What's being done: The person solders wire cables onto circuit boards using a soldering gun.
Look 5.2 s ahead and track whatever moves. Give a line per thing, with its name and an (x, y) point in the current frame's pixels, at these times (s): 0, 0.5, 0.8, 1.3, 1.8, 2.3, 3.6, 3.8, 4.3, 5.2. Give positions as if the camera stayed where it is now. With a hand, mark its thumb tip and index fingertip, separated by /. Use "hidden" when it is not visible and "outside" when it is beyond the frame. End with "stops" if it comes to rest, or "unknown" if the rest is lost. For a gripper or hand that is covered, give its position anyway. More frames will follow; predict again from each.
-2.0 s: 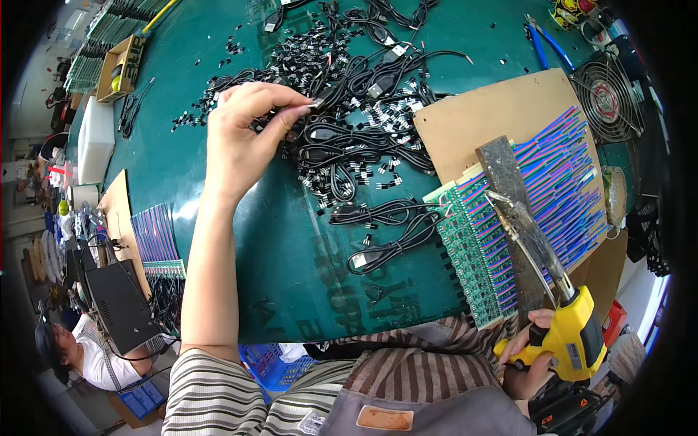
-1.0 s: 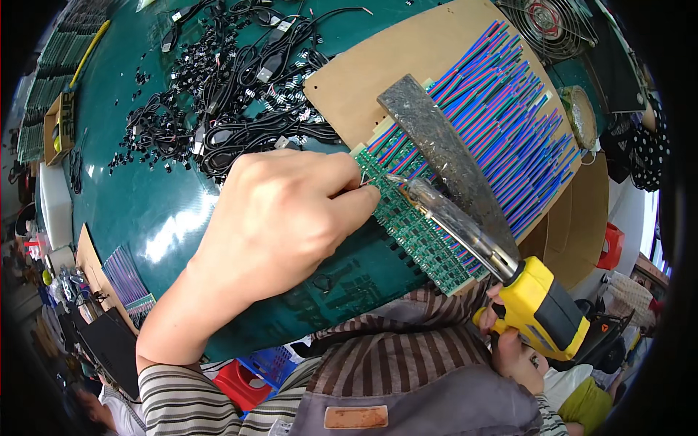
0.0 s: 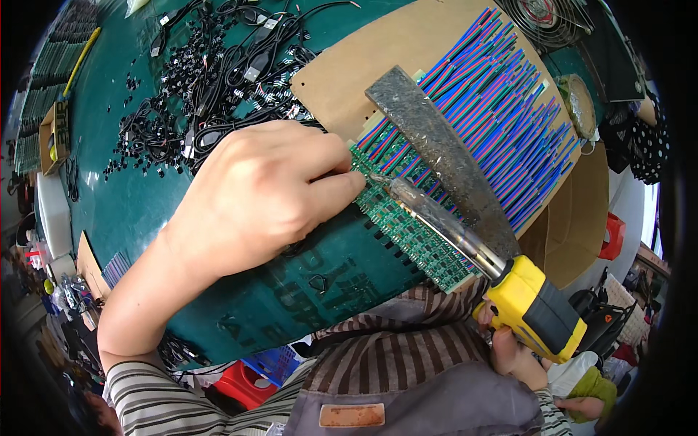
yellow soldering gun: (515, 286) (520, 289) (514, 285) (528, 283) (535, 283) (528, 286) (531, 289) (535, 290) (549, 276) (563, 253)
coiled black USB cable: (292, 249) (292, 249) (292, 249) (290, 253) (289, 257) hidden hidden hidden hidden (303, 212)
left hand: (324, 202)/(345, 176) (321, 203)/(343, 177) (322, 203)/(343, 177) (323, 205)/(344, 176) (323, 196)/(346, 176) (344, 216)/(353, 195) (342, 196)/(338, 189) (342, 195)/(338, 189) (346, 197)/(339, 190) (178, 127)/(175, 120)
right hand: (481, 334)/(484, 303) (481, 334)/(483, 305) (479, 336)/(482, 307) (494, 329)/(490, 297) (508, 342)/(502, 284) (500, 331)/(490, 307) (495, 334)/(495, 308) (498, 334)/(494, 310) (523, 334)/(508, 281) (552, 295)/(541, 254)

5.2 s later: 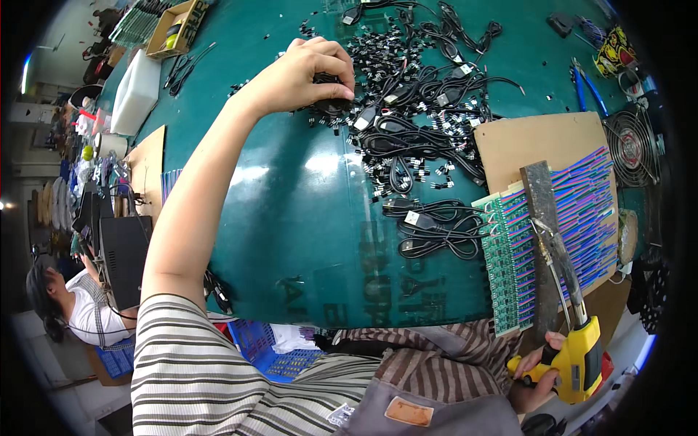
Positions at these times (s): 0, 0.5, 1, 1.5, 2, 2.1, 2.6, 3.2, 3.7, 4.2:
yellow soldering gun: (576, 342) (577, 342) (592, 290) (592, 249) (580, 243) (583, 244) (579, 246) (558, 354) (544, 349) (560, 356)
coiled black USB cable: (330, 100) (414, 103) (462, 259) (455, 263) (448, 266) (451, 266) (460, 274) (464, 245) stops
left hand: (346, 94)/(345, 87) (434, 68)/(437, 62) (470, 212)/(487, 209) (477, 268)/(489, 262) (477, 289)/(478, 278) (480, 287)/(479, 277) (483, 278)/(484, 267) (474, 236)/(471, 230) stops
right hand: (557, 370)/(559, 339) (552, 376)/(553, 341) (493, 341)/(546, 296) (496, 291)/(541, 248) (503, 283)/(524, 253) (504, 282)/(509, 273) (503, 286)/(530, 246) (523, 384)/(529, 350) (515, 366)/(510, 359) (527, 389)/(529, 348)

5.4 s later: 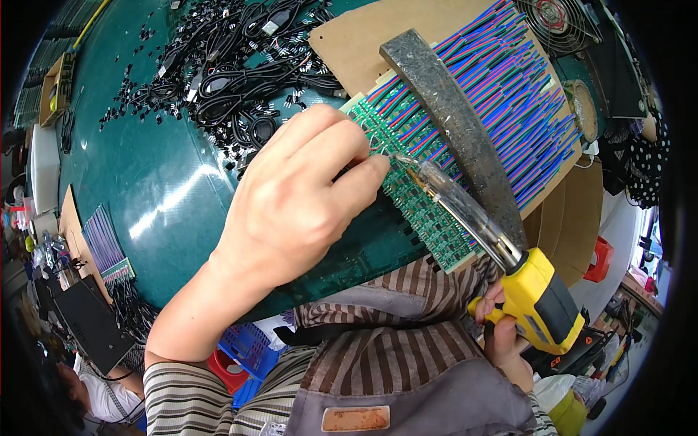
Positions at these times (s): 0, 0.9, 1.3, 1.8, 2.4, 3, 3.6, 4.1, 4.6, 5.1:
yellow soldering gun: (527, 279) (558, 269) (551, 263) (447, 199) (465, 202) (590, 227) (539, 278) (529, 275) (525, 275) (542, 282)
coiled black USB cable: (260, 82) (260, 82) (254, 84) (287, 154) (365, 305) (370, 224) (370, 165) (344, 176) (334, 171) (334, 168)
left hand: (357, 190)/(377, 160) (327, 145)/(336, 114) (281, 70)/(275, 62) (195, 179)/(195, 187) (420, 294)/(431, 286) (375, 246)/(404, 225) (371, 195)/(386, 173) (364, 186)/(382, 167) stops
right hand: (493, 335)/(489, 288) (536, 318)/(516, 272) (536, 314)/(513, 268) (411, 319)/(422, 276) (414, 294)/(439, 249) (501, 291)/(529, 245) (510, 323)/(502, 280) (492, 310)/(485, 297) (485, 313)/(483, 294) (506, 327)/(501, 281)

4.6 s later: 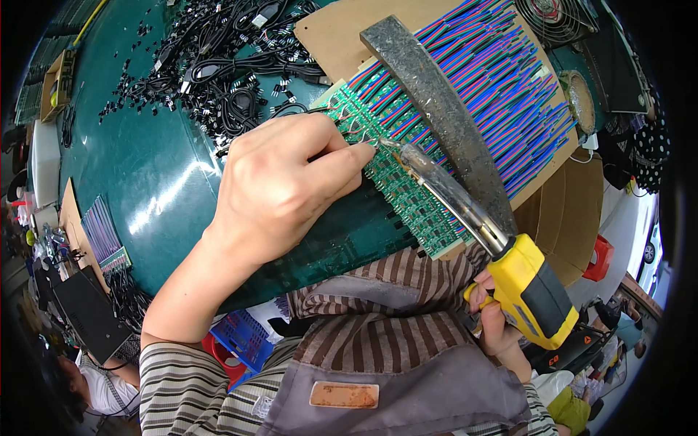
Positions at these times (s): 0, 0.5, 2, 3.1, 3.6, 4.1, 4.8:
yellow soldering gun: (517, 266) (535, 274) (621, 254) (611, 217) (613, 222) (554, 155) (488, 164)
coiled black USB cable: (318, 156) (318, 152) (317, 179) hidden hidden hidden hidden
left hand: (348, 169)/(367, 150) (347, 169)/(368, 149) (340, 185)/(360, 162) (270, 39)/(275, 14) unknown
right hand: (475, 304)/(474, 284) (496, 318)/(493, 272) (597, 248)/(596, 222) (592, 241)/(594, 224) (594, 247)/(596, 228) (475, 278)/(496, 220) (439, 257)/(465, 218)

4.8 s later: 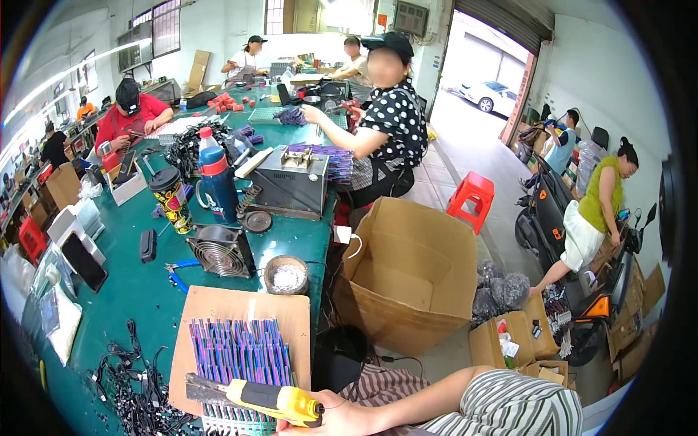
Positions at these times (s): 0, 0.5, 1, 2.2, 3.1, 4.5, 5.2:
yellow soldering gun: (260, 397) (258, 400) (252, 408) hidden hidden (275, 394) (364, 382)
right hand: outside/(279, 418) outside/(278, 424) outside/(272, 410) outside/(257, 408) outside/(261, 418) (301, 421)/(292, 394) (373, 420)/(354, 397)

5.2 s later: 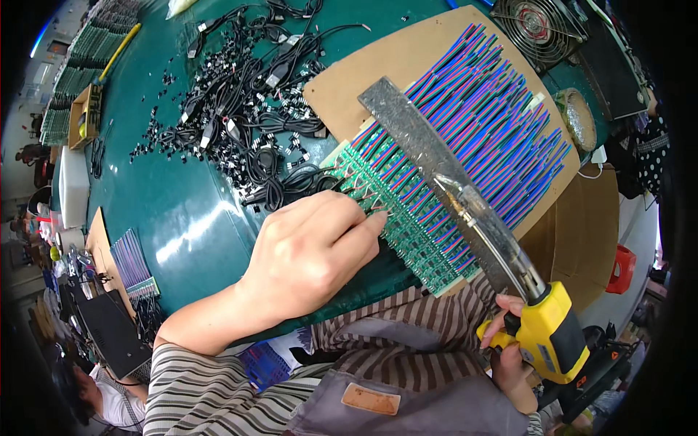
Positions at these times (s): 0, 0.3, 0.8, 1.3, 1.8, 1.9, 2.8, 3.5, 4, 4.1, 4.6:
yellow soldering gun: (545, 312) (528, 323) (527, 316) (526, 316) (533, 321) (528, 319) (532, 318) (528, 329) (533, 323) stops
coiled black USB cable: (365, 215) (367, 215) (369, 209) (350, 231) (353, 231) (353, 231) (365, 202) (356, 207) (393, 221) (384, 225) (367, 228)
left hand: (360, 241)/(379, 219) (362, 243)/(380, 224) (362, 228)/(376, 212) (363, 223)/(378, 208) unknown
right hand: (506, 358)/(507, 303) (496, 350)/(489, 339) (492, 343)/(483, 340) (487, 344)/(481, 337) (493, 348)/(485, 336) (492, 347)/(483, 333) (496, 353)/(505, 307) (491, 354)/(494, 321) (491, 359)/(501, 311) (494, 357)/(501, 309) (493, 353)/(491, 327)

